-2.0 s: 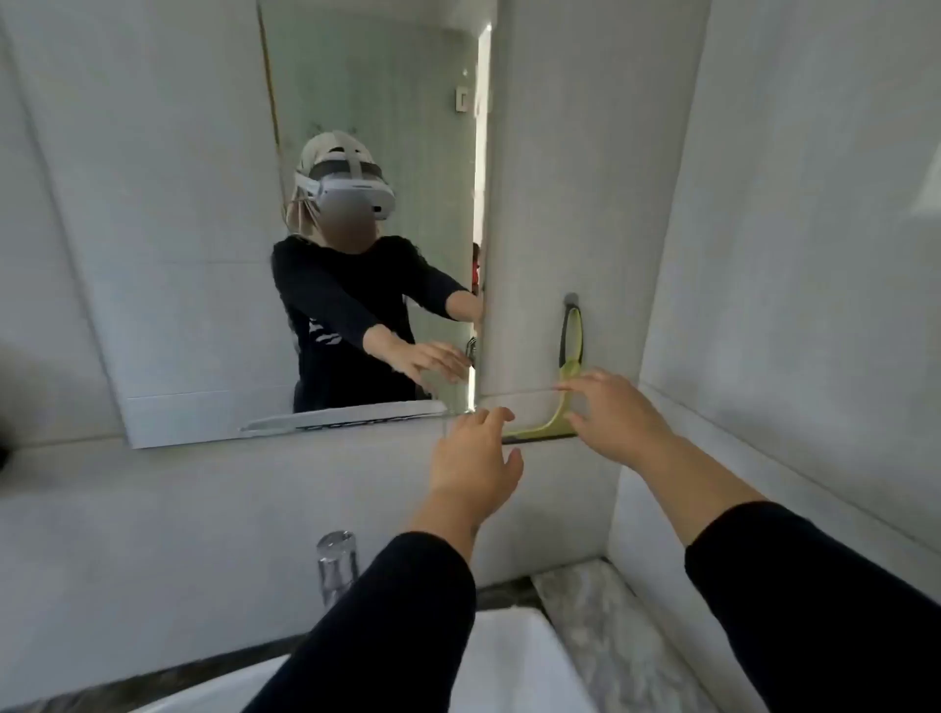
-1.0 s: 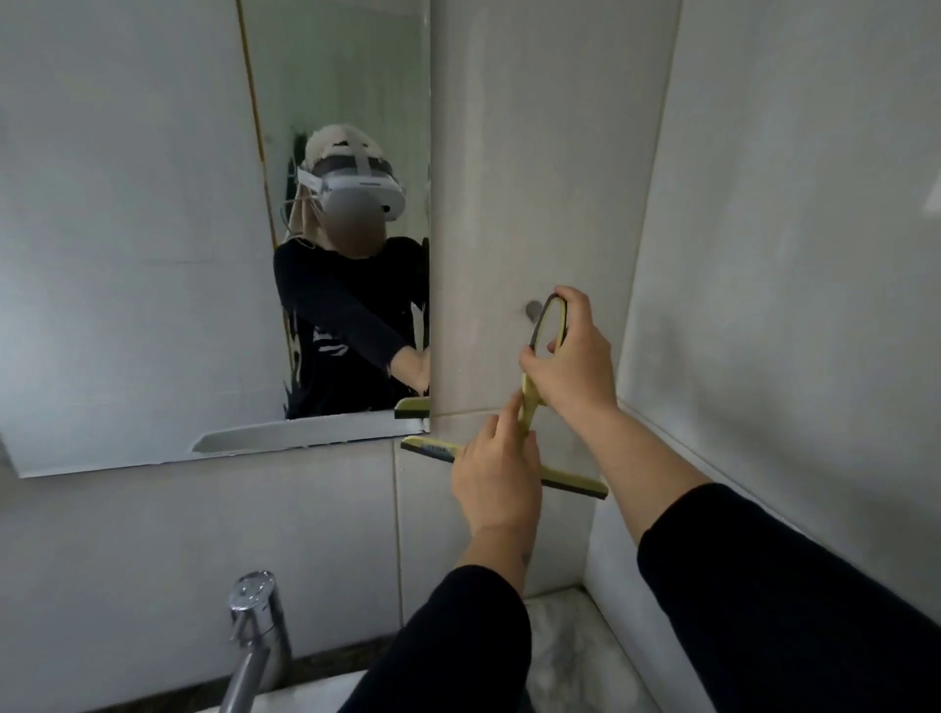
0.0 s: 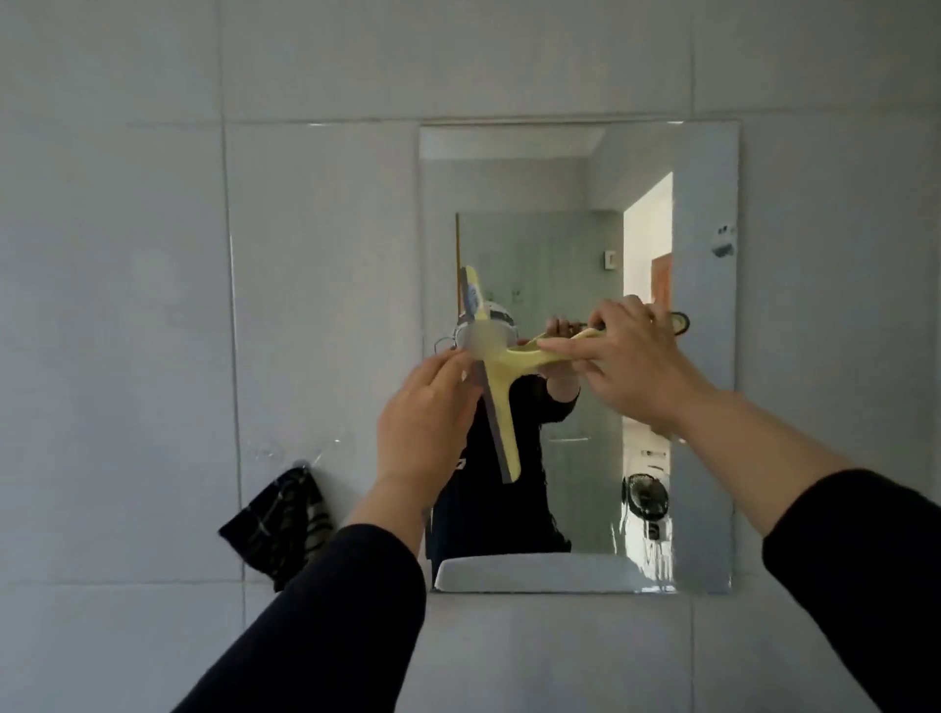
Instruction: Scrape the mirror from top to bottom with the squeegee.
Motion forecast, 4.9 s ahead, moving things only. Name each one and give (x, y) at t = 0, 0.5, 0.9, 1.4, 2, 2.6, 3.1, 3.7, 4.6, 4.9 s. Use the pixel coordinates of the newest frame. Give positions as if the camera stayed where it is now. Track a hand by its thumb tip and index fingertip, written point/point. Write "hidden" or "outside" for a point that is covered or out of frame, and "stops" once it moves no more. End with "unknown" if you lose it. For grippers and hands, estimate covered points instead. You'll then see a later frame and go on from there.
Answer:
yellow-green squeegee: (532, 357) (474, 206) (461, 210) (494, 211) (519, 217) (550, 219) (667, 204) (716, 214) (704, 323) (719, 335)
left hand: (478, 383)/(475, 354) (475, 382)/(411, 311) (477, 384)/(415, 309) (475, 387)/(414, 309) (475, 377)/(414, 311) (539, 380)/(478, 304) (561, 360)/(507, 297) (595, 382)/(553, 302) (598, 384)/(556, 301) (529, 406)/(476, 322)
right hand: (575, 355)/(540, 340) (500, 194)/(468, 181) (489, 202)/(443, 182) (506, 201)/(479, 185) (534, 214)/(500, 202) (559, 212)/(527, 203) (689, 191)/(650, 183) (737, 206)/(699, 186) (718, 336)/(712, 316) (733, 352)/(726, 354)

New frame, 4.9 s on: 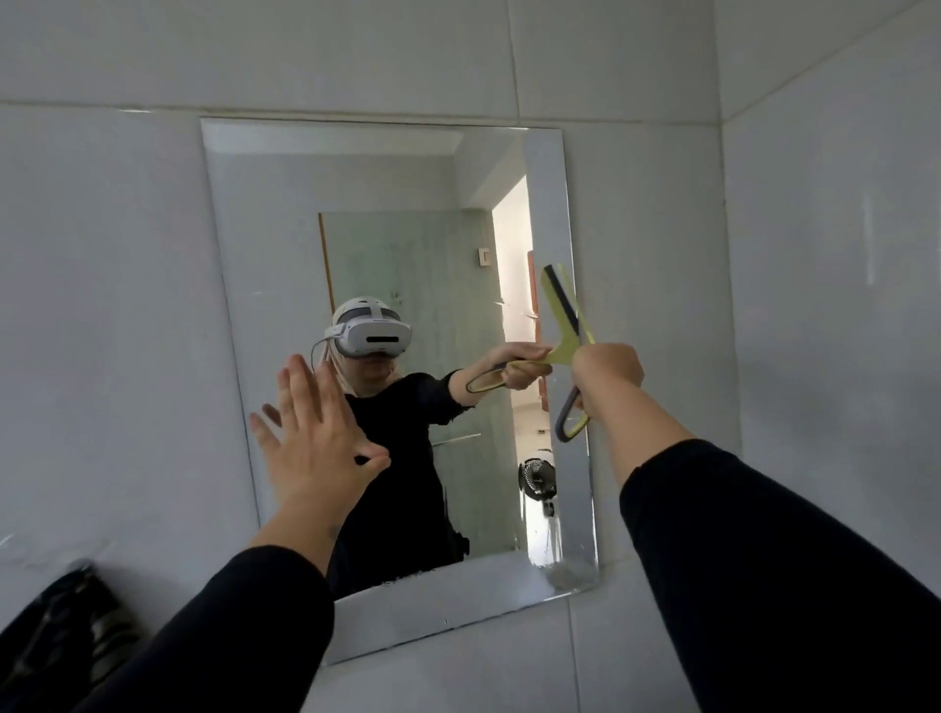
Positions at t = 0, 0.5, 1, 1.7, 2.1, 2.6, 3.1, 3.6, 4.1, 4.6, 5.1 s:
yellow-green squeegee: (573, 350) (510, 361) (419, 383) (323, 415) (343, 465) (325, 530) (347, 517) (394, 498) (492, 479) (522, 476) (593, 484)
left hand: (392, 447)/(317, 359) (367, 475)/(314, 378) (329, 486)/(260, 399) (274, 507)/(229, 440) (297, 561)/(203, 477) (280, 596)/(214, 484) (313, 584)/(255, 483) (370, 558)/(328, 470) (363, 553)/(329, 469) (455, 511)/(454, 431) (456, 518)/(452, 432)
right hand: (587, 367)/(582, 367) (505, 368)/(506, 369) (428, 385)/(433, 370) (320, 416)/(321, 407) (345, 485)/(334, 451) (338, 528)/(293, 486) (366, 500)/(308, 485) (414, 483)/(364, 466) (514, 472)/(472, 451) (538, 470)/(496, 445) (607, 494)/(578, 456)

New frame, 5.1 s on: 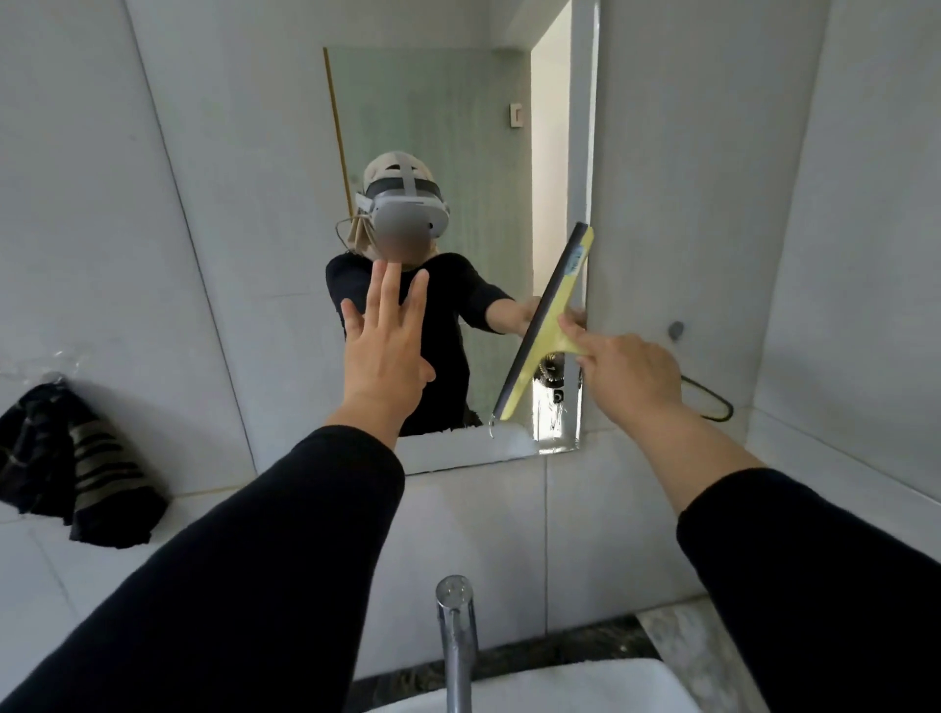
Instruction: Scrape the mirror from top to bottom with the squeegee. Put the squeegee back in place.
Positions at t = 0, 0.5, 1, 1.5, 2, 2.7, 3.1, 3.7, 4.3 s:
yellow-green squeegee: (570, 338) (625, 381) (571, 391) (466, 427) (332, 458) (179, 501) (98, 546) (142, 621) (382, 657)
left hand: (422, 364)/(418, 271) (419, 358)/(419, 269) (409, 364)/(406, 268) (377, 374)/(368, 289) (271, 427)/(254, 342) (250, 438)/(214, 364) (237, 420)/(207, 364) (271, 474)/(260, 406) (438, 503)/(466, 466)
right hand: (585, 349)/(559, 307) (625, 383)/(619, 352) (599, 408)/(609, 368) (515, 449)/(543, 408) (437, 465)/(466, 416) (348, 488)/(382, 431) (298, 517)/(323, 456) (350, 575)/(337, 500) (518, 488)/(475, 487)

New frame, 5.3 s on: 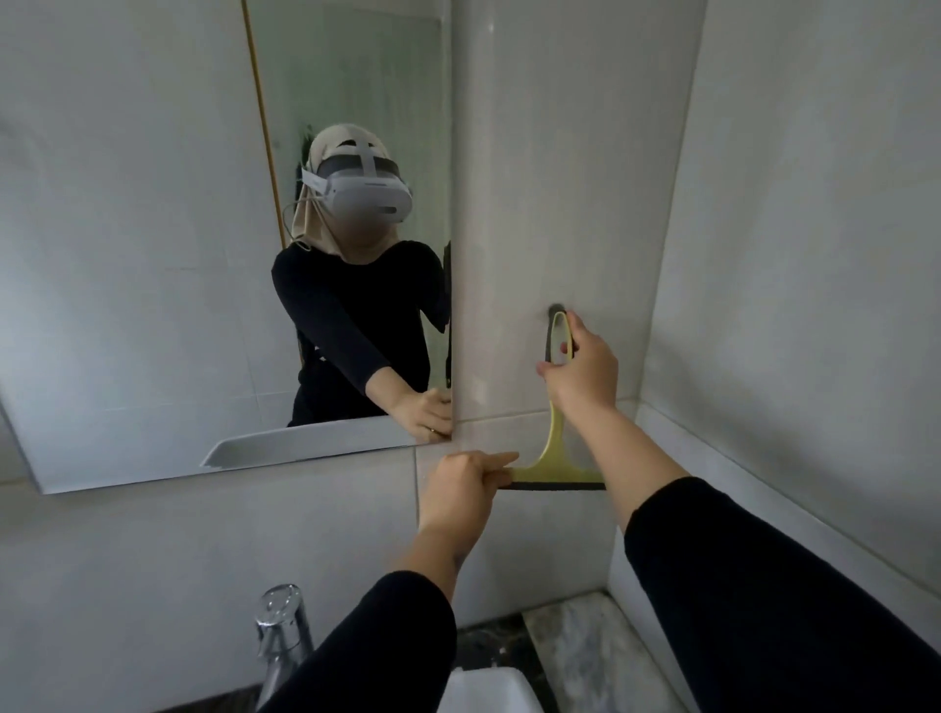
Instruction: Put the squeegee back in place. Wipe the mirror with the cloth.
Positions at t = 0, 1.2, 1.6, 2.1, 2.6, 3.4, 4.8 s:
yellow-green squeegee: (557, 426) (529, 402) stops
left hand: (501, 470)/(518, 452) (210, 469)/(231, 459) outside outside outside outside (23, 51)/outside
right hand: (542, 361)/(571, 310) (289, 465)/(292, 430) outside outside outside outside outside

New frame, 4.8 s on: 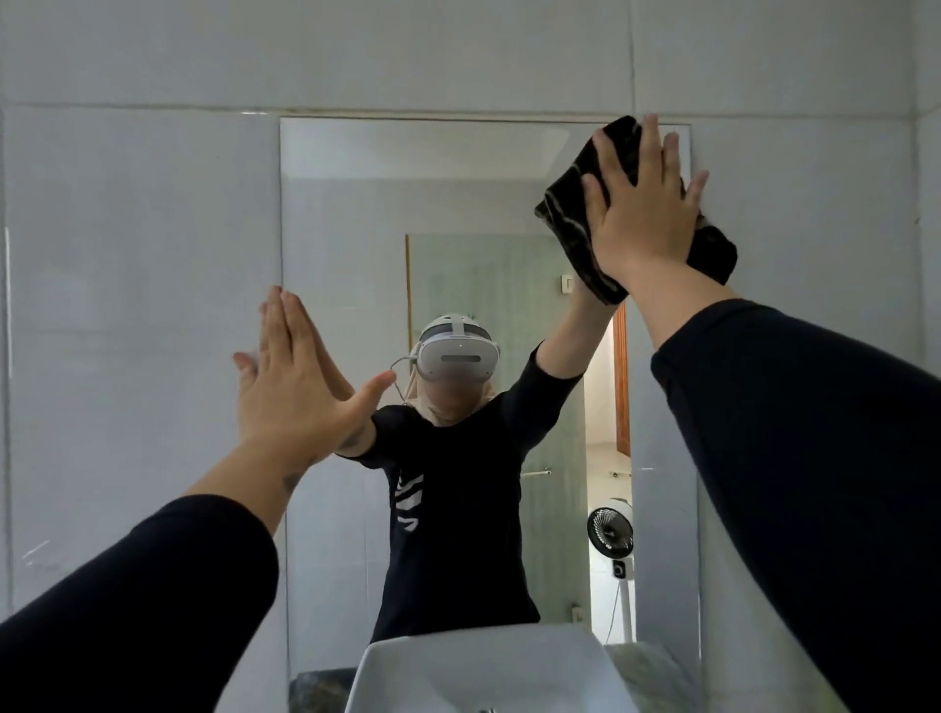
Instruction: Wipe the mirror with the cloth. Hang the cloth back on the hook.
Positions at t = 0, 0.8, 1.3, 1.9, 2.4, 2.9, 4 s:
black striped cloth: (625, 213) (557, 367) (348, 403) (444, 525) (661, 551) (658, 683) outside
left hand: (393, 373)/(282, 292) (352, 399)/(257, 318) (294, 471)/(240, 392) (344, 509)/(282, 446) (384, 518)/(285, 452) (364, 627)/(284, 556) (142, 683)/(129, 657)
right hand: (593, 178)/(609, 132) (492, 334)/(527, 279) (287, 401)/(298, 335) (373, 517)/(370, 454) (600, 509)/(611, 456) (602, 629)/(627, 575) (216, 621)/(183, 620)

